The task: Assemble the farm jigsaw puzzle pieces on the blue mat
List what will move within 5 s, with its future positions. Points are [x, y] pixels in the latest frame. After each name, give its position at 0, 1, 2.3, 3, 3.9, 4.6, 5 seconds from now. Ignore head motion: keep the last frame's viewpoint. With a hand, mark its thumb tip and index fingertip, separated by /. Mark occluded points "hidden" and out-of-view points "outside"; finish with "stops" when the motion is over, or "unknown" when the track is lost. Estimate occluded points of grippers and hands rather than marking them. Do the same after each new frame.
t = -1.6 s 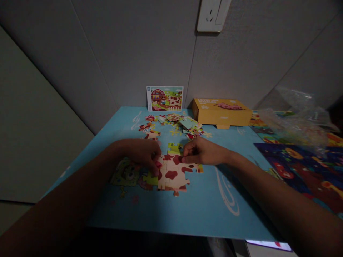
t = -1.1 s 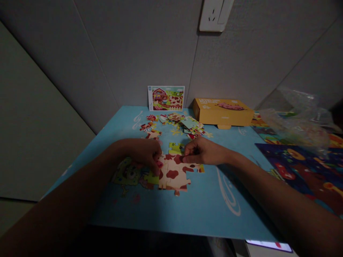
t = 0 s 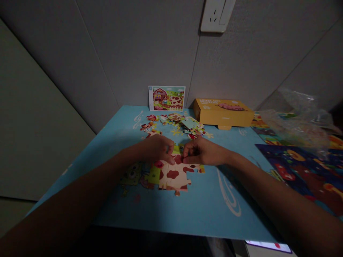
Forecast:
left hand: [175, 163]/[167, 157] [172, 160]/[174, 162] [157, 172]/[161, 175] [161, 169]/[165, 174] [162, 170]/[163, 174] [160, 173]/[160, 174] [150, 175]/[146, 174]
right hand: [183, 163]/[186, 163] [180, 161]/[177, 163] [188, 167]/[192, 170] [188, 167]/[191, 170] [188, 167]/[191, 171] [188, 169]/[192, 171] [187, 169]/[194, 171]

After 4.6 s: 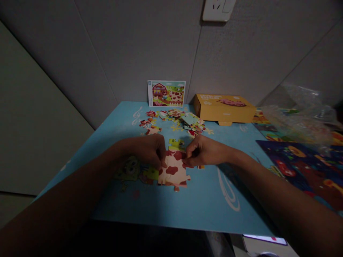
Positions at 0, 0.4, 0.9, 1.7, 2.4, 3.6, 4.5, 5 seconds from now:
left hand: [159, 169]/[160, 170] [149, 170]/[145, 170] [147, 169]/[147, 173] [160, 167]/[166, 171] [158, 147]/[158, 151] [161, 133]/[163, 130] [169, 140]/[173, 116] [170, 138]/[165, 119]
right hand: [187, 164]/[192, 167] [187, 165]/[193, 167] [186, 166]/[195, 167] [195, 161]/[207, 159] [193, 159]/[206, 158] [190, 128]/[191, 119] [186, 129]/[188, 115] [192, 125]/[194, 122]

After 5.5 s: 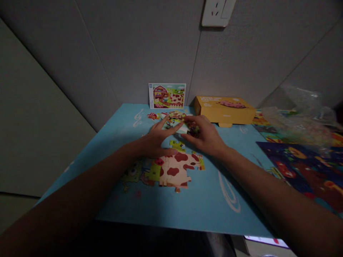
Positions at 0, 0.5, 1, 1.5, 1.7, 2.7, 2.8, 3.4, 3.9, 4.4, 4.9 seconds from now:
left hand: [175, 153]/[182, 123] [174, 148]/[175, 120] [173, 142]/[169, 117] [178, 151]/[183, 122] [172, 137]/[171, 119] [173, 141]/[175, 118] [171, 136]/[168, 116] [174, 144]/[174, 118] [170, 134]/[163, 117] [169, 136]/[161, 120] [170, 137]/[164, 121]
right hand: [183, 135]/[183, 120] [185, 133]/[186, 115] [187, 131]/[188, 116] [185, 133]/[188, 118] [187, 130]/[190, 117] [186, 133]/[187, 116] [190, 130]/[192, 118] [193, 129]/[193, 122] [191, 129]/[193, 120] [193, 130]/[193, 125] [193, 128]/[194, 127]

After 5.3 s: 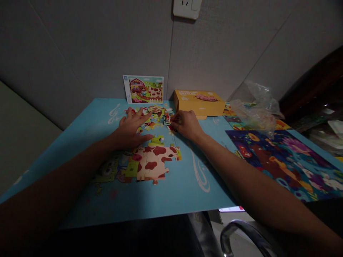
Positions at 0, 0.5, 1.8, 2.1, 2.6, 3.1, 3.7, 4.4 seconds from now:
assembled cow puzzle section: [152, 162] [152, 162] [152, 162] [152, 162] [152, 162] [152, 162] [151, 163] [146, 170]
green puzzle piece with sheep: hidden hidden [171, 121] [171, 119] [171, 119] [170, 120] [168, 121] [163, 141]
left hand: [153, 136]/[149, 114] [154, 140]/[154, 113] [145, 130]/[140, 114] [146, 129]/[143, 107] [146, 131]/[146, 110] [153, 151]/[159, 130] [152, 162]/[162, 146] [152, 153]/[157, 141]
right hand: [172, 122]/[173, 120] [171, 124]/[172, 121] [173, 125]/[174, 118] [174, 124]/[174, 110] [178, 123]/[175, 111] [172, 125]/[175, 111] [170, 126]/[168, 117] [167, 149]/[164, 141]

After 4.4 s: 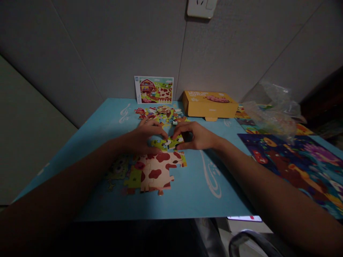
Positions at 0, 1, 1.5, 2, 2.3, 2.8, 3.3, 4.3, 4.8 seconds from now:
orange and green puzzle piece: hidden hidden hidden hidden hidden hidden hidden [181, 119] [165, 126]
left hand: [161, 153]/[166, 142] [161, 152]/[161, 149] [162, 153]/[161, 149] [162, 153]/[162, 149] [162, 153]/[161, 149] [163, 149]/[164, 148] [164, 146]/[166, 144] [165, 147]/[172, 120] [163, 136]/[167, 116]
right hand: [176, 150]/[173, 141] [175, 152]/[173, 148] [176, 148]/[174, 149] [176, 150]/[175, 148] [176, 150]/[175, 150] [175, 150]/[176, 151] [180, 145]/[182, 148] [177, 125]/[181, 117] [171, 132]/[172, 119]

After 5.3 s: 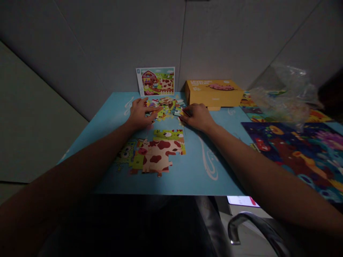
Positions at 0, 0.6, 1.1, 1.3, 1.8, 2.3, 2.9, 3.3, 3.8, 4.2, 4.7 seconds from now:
left hand: [158, 113]/[158, 108] [168, 122]/[169, 102] [163, 117]/[160, 101] [167, 127]/[171, 104] [162, 117]/[157, 107] [165, 123]/[168, 98] [161, 116]/[160, 100] [161, 118]/[156, 105] [163, 124]/[168, 99] [163, 124]/[168, 102] [159, 116]/[155, 104]
right hand: [181, 116]/[183, 113] [175, 115]/[176, 99] [181, 115]/[183, 109] [175, 116]/[177, 104] [184, 120]/[186, 105] [190, 107]/[189, 108] [180, 116]/[178, 107] [178, 119]/[179, 117] [182, 108]/[181, 111] [185, 108]/[183, 109] [182, 116]/[184, 113]

